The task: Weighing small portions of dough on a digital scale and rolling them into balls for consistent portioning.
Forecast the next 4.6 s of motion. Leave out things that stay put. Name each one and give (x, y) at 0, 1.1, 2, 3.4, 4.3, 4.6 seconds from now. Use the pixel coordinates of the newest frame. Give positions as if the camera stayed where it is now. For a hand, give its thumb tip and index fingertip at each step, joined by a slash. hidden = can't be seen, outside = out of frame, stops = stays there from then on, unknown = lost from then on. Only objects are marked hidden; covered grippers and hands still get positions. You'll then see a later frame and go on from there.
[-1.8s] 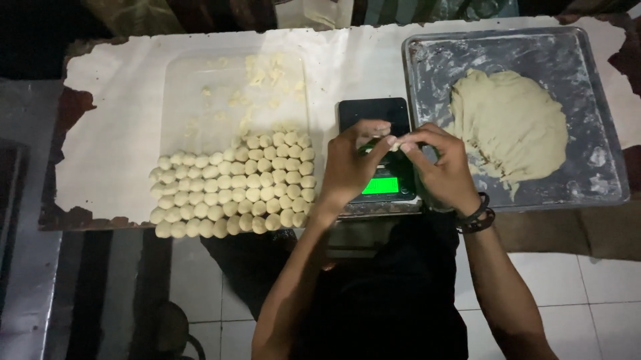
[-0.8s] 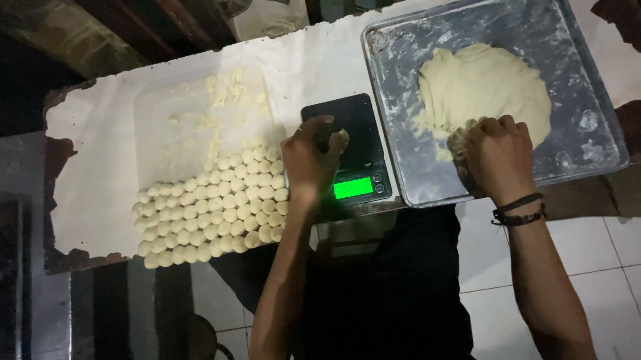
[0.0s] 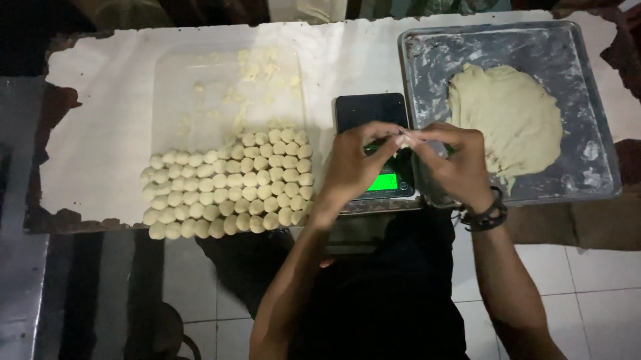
small dough portion: (403, 141) (386, 129) (391, 129) (379, 131) stops
left hand: (401, 141)/(402, 130) (391, 128)/(389, 122) (378, 113)/(375, 108) (376, 136)/(377, 126) (380, 136)/(380, 127) (382, 129)/(382, 124)
right hand: (408, 143)/(409, 137) (480, 119)/(472, 125) (514, 131)/(519, 129) (387, 134)/(384, 127) (425, 119)/(417, 123) (477, 118)/(479, 128)

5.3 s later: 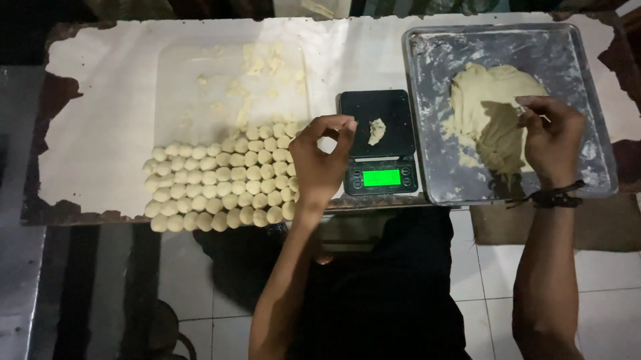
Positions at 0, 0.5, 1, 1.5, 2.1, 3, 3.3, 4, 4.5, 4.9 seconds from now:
small dough portion: (377, 131) (377, 131) (390, 126) (381, 128) stops
left hand: (352, 123)/(352, 123) (368, 121)/(366, 120) (384, 122)/(384, 114) (378, 129)/(378, 112) (378, 131)/(381, 122) (391, 118)/(386, 109) (390, 116)/(384, 107) (364, 129)/(363, 118) (373, 134)/(370, 125) (379, 130)/(375, 125)
right hand: (529, 107)/(519, 103) (513, 114)/(522, 111) (547, 117)/(545, 103) (399, 135)/(397, 121) (399, 121)/(394, 118) (532, 103)/(526, 102) (532, 121)/(524, 111) (516, 116)/(514, 97) (510, 113)/(503, 107) (490, 124)/(499, 93)

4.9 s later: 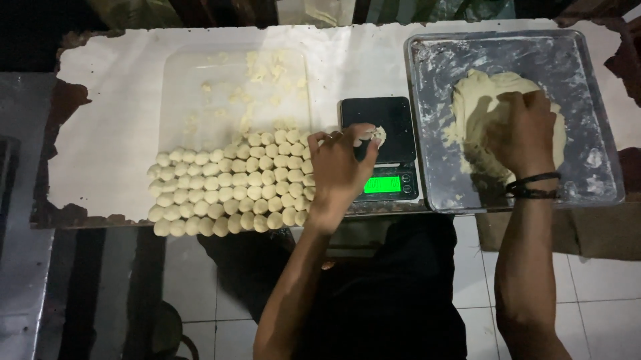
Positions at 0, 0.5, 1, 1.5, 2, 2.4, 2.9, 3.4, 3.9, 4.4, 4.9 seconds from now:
small dough portion: (378, 136) (376, 138) (382, 133) (379, 136) (379, 136) (391, 132) (389, 134) (381, 139) (377, 139) (378, 137) (380, 144)
left hand: (377, 139)/(374, 133) (374, 144)/(375, 113) (375, 136)/(377, 116) (374, 131)/(366, 116) (379, 138)/(372, 124) (393, 135)/(385, 124) (388, 138)/(381, 126) (376, 142)/(376, 120) (378, 153)/(389, 123) (378, 140)/(388, 122) (375, 147)/(384, 128)
right hand: (492, 131)/(500, 100) (388, 140)/(388, 134) (397, 136)/(393, 135) (445, 121)/(450, 118) (521, 99)/(516, 110) (549, 102)/(524, 135) (517, 115)/(512, 120) (517, 109)/(510, 106) (520, 115)/(524, 101) (521, 127)/(520, 119) (481, 151)/(479, 142)

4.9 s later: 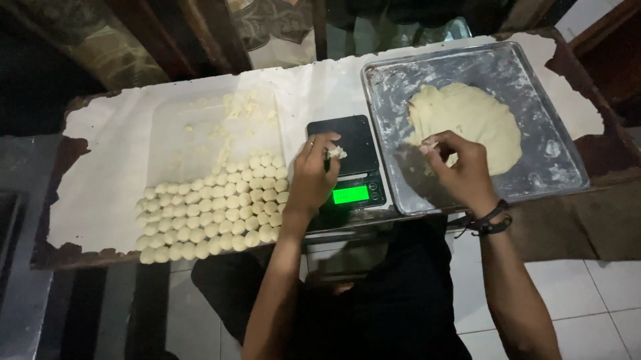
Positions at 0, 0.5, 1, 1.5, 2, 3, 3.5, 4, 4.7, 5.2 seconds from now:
left hand: (335, 157)/(337, 138) (359, 214)/(376, 204) (302, 261)/(301, 235) (279, 271)/(322, 221) (329, 254)/(356, 218) (321, 254)/(340, 252) (312, 258)/(315, 255) (317, 256)/(321, 252) stops
right hand: (429, 149)/(426, 142) (349, 192)/(348, 134) (282, 271)/(302, 220) (335, 304)/(320, 234) (317, 294)/(318, 240) (454, 146)/(436, 116) (502, 84)/(502, 79) (419, 110)/(422, 114) (423, 131)/(426, 124) (417, 133)/(419, 133)

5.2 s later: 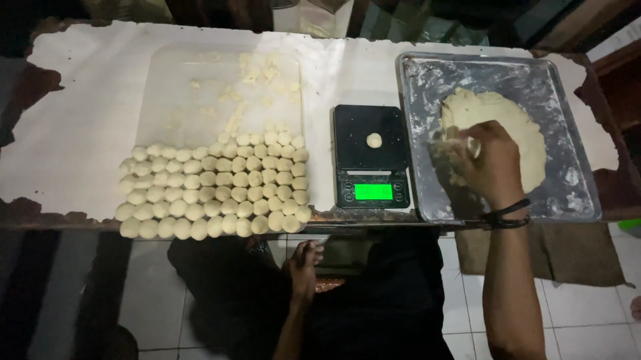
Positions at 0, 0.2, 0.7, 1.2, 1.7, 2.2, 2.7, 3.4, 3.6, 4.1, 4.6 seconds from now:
small dough portion: hidden hidden hidden hidden hidden hidden hidden (443, 168) (414, 169) (384, 128) (398, 131)
left hand: (311, 245)/(317, 242) (313, 245)/(317, 243) (311, 246)/(311, 242) (305, 243)/(309, 241) (310, 249)/(312, 245) (444, 258)/(444, 249) (441, 222)/(458, 219) (450, 199)/(418, 172) (425, 180)/(411, 153) (386, 129)/(374, 128) (414, 136)/(394, 132)
right hand: (459, 136)/(460, 136) (398, 149)/(409, 143) (342, 139)/(346, 139) (215, 140)/(223, 137) (355, 110)/(353, 121) (470, 156)/(481, 126) (480, 167)/(470, 155) (460, 177)/(464, 146) (452, 176)/(441, 145) (479, 154)/(485, 162) (468, 170)/(469, 152)

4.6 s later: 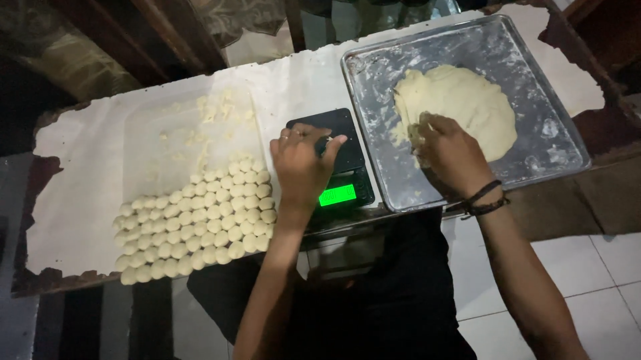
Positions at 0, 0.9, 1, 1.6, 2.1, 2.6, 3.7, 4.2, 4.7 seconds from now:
small dough portion: (330, 140) (313, 158) (313, 158) (329, 148) (336, 152) (331, 154) stops
left hand: (348, 140)/(328, 141) (304, 175)/(302, 179) (304, 175)/(305, 179) (349, 138)/(336, 120) (332, 147)/(332, 130) (327, 142)/(323, 135) (324, 139)/(330, 130) (330, 134)/(328, 129) (314, 144)/(309, 145)
right hand: (426, 155)/(423, 136) (441, 119)/(434, 116) (445, 107)/(445, 101) (353, 168)/(352, 122) (435, 152)/(437, 132) (433, 133)/(431, 124) (373, 143)/(384, 121) (435, 140)/(433, 124) (431, 136)/(435, 120)

